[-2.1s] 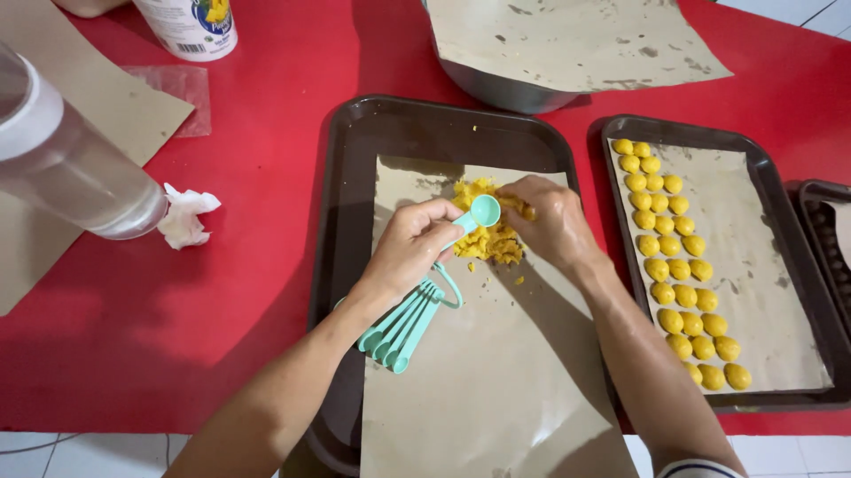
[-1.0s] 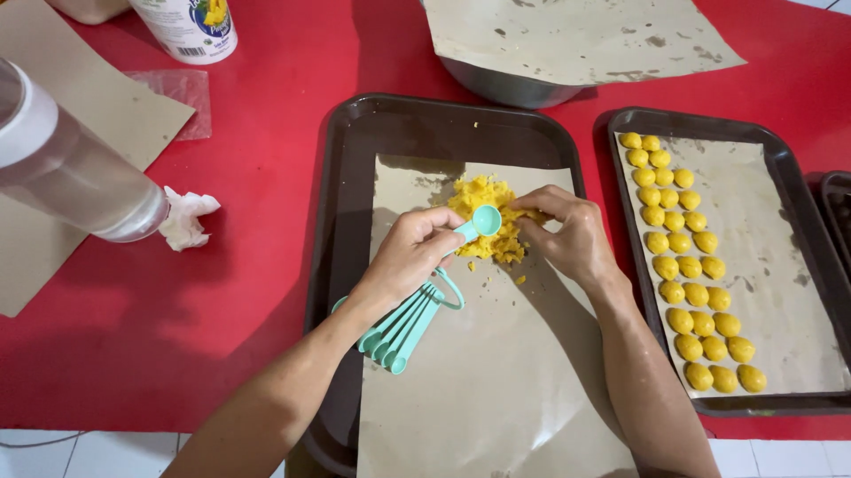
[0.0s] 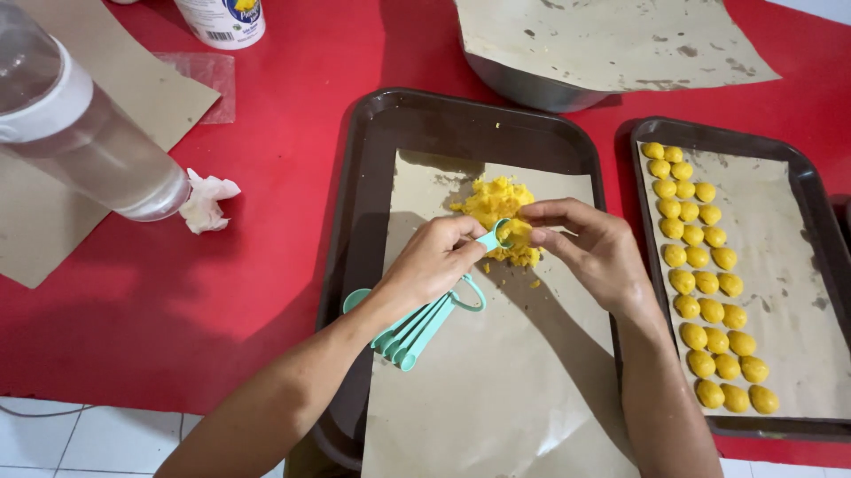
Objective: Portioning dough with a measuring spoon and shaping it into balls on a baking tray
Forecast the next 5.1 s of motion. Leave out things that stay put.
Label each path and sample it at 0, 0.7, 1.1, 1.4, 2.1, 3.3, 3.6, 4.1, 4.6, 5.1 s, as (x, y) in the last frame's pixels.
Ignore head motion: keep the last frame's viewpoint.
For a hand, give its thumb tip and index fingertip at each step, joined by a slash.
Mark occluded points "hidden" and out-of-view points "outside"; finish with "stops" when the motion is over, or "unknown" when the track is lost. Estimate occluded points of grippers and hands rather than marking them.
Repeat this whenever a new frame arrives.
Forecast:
yellow dough ball: (519, 232) (515, 226) (513, 228) (500, 213) hidden (503, 215) (506, 219) (507, 223) (507, 223) (518, 234)
left hand: (481, 249)/(490, 255) (487, 239)/(497, 241) (485, 242)/(495, 244) (478, 230)/(489, 230) (479, 226)/(490, 225) (477, 230)/(487, 230) (482, 234)/(490, 235) (483, 240)/(492, 242) (484, 239)/(495, 242) (491, 249)/(504, 253)
right hand: (532, 232)/(526, 208) (531, 222)/(530, 213) (517, 248)/(510, 205) (519, 247)/(517, 181) (499, 259)/(493, 189) (540, 223)/(538, 195) (537, 229)/(537, 218) (539, 218)/(539, 213) (530, 225)/(513, 218) (527, 220)/(507, 224)

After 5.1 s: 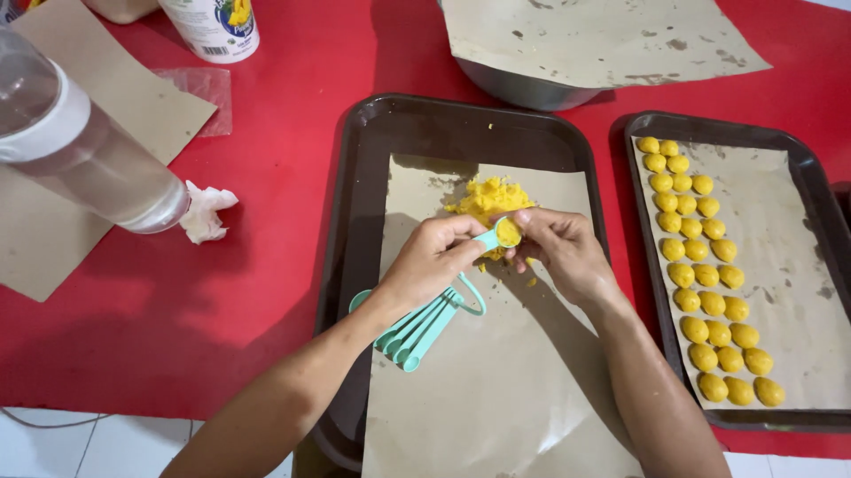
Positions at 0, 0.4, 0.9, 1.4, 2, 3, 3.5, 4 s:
yellow dough ball: (508, 232) (511, 228) (512, 230) (511, 232) (516, 238) (509, 236) (608, 182) (688, 138)
right hand: (517, 218)/(498, 223) (495, 239)/(483, 216) (542, 200)/(483, 212) (522, 214)/(489, 216) (515, 247)/(486, 223) (505, 245)/(495, 218) (507, 233)/(500, 226) (692, 135)/(682, 119)

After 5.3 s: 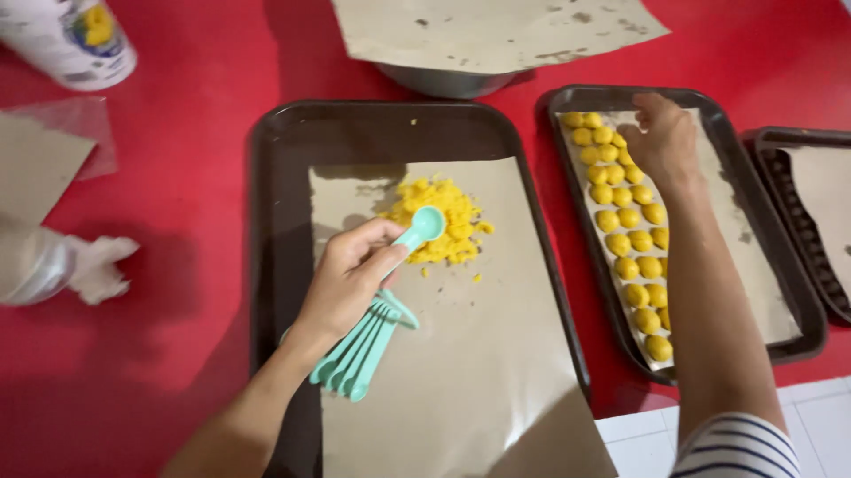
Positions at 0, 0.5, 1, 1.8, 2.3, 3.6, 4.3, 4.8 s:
mint green measuring spoon set: (375, 316) (378, 332) (379, 331) (383, 336) stops
yellow dough ball: hidden hidden (492, 215) (458, 252) (454, 252) (453, 238) stops
left hand: (400, 253)/(412, 251) (413, 256)/(423, 257) (418, 268)/(429, 267) (420, 266)/(429, 269) (424, 271)/(435, 271) (426, 262)/(439, 260) (427, 262)/(439, 261) (431, 270)/(445, 267)
right hand: (624, 131)/(635, 101) (461, 244)/(461, 213) (482, 230)/(479, 204) (451, 264)/(447, 240) (439, 270)/(437, 237) (475, 226)/(466, 217) (477, 225)/(462, 215) (472, 227)/(452, 203)

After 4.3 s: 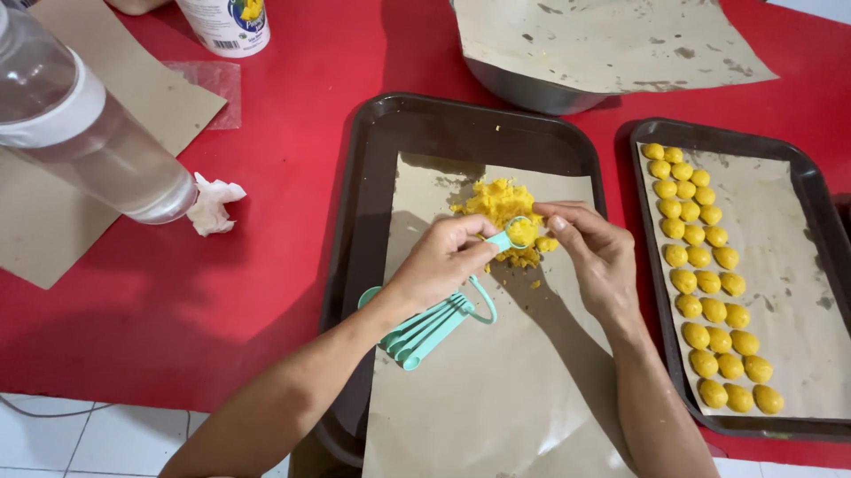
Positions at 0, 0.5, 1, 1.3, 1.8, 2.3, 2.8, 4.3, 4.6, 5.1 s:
yellow dough ball: (523, 232) (524, 230) (527, 239) (527, 243) (528, 249) (525, 238) (526, 241) (513, 233) (515, 230) (521, 237)
left hand: (493, 248)/(504, 249) (500, 252)/(513, 253) (501, 254)/(510, 257) (498, 261)/(502, 263) (499, 264)/(508, 268) (498, 248)/(505, 252) (499, 258)/(510, 262) (487, 249)/(497, 255) (489, 247)/(499, 251) (496, 253)/(508, 257)
right hand: (549, 221)/(536, 210) (545, 221)/(528, 197) (542, 230)/(514, 219) (516, 233)/(504, 210) (530, 230)/(507, 229) (546, 234)/(508, 217) (523, 246)/(505, 223) (537, 218)/(540, 210) (537, 223)/(532, 214) (534, 226)/(517, 220)

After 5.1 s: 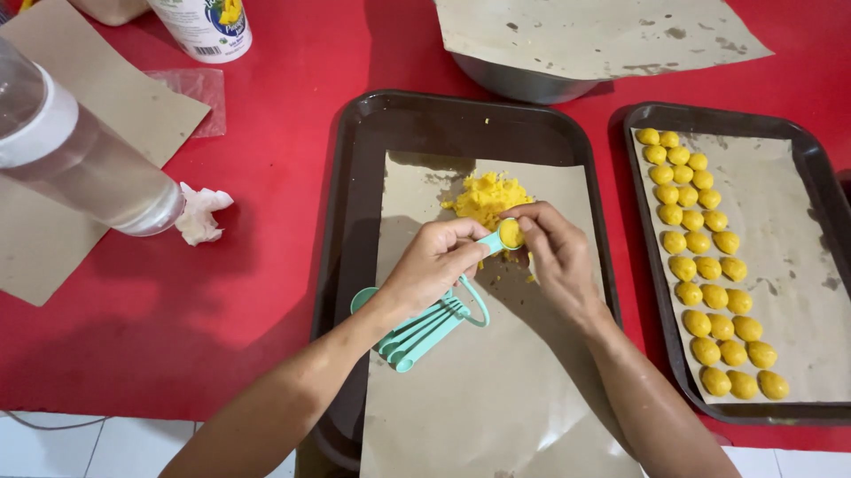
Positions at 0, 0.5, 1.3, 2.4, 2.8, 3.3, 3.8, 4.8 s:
yellow dough ball: (511, 232) (516, 242) (517, 243) (515, 241) (515, 240) (513, 242) (513, 236) (668, 134)
left hand: (485, 250)/(498, 253) (489, 256)/(500, 258) (490, 255)/(501, 257) (492, 257)/(500, 261) (490, 255)/(499, 260) (489, 258)/(498, 262) (487, 260)/(494, 266) (492, 300)/(490, 300)
right hand: (524, 220)/(507, 215) (517, 227)/(495, 228) (524, 234)/(499, 222) (508, 241)/(494, 226) (524, 234)/(498, 219) (512, 236)/(491, 222) (507, 247)/(498, 219) (687, 130)/(676, 118)

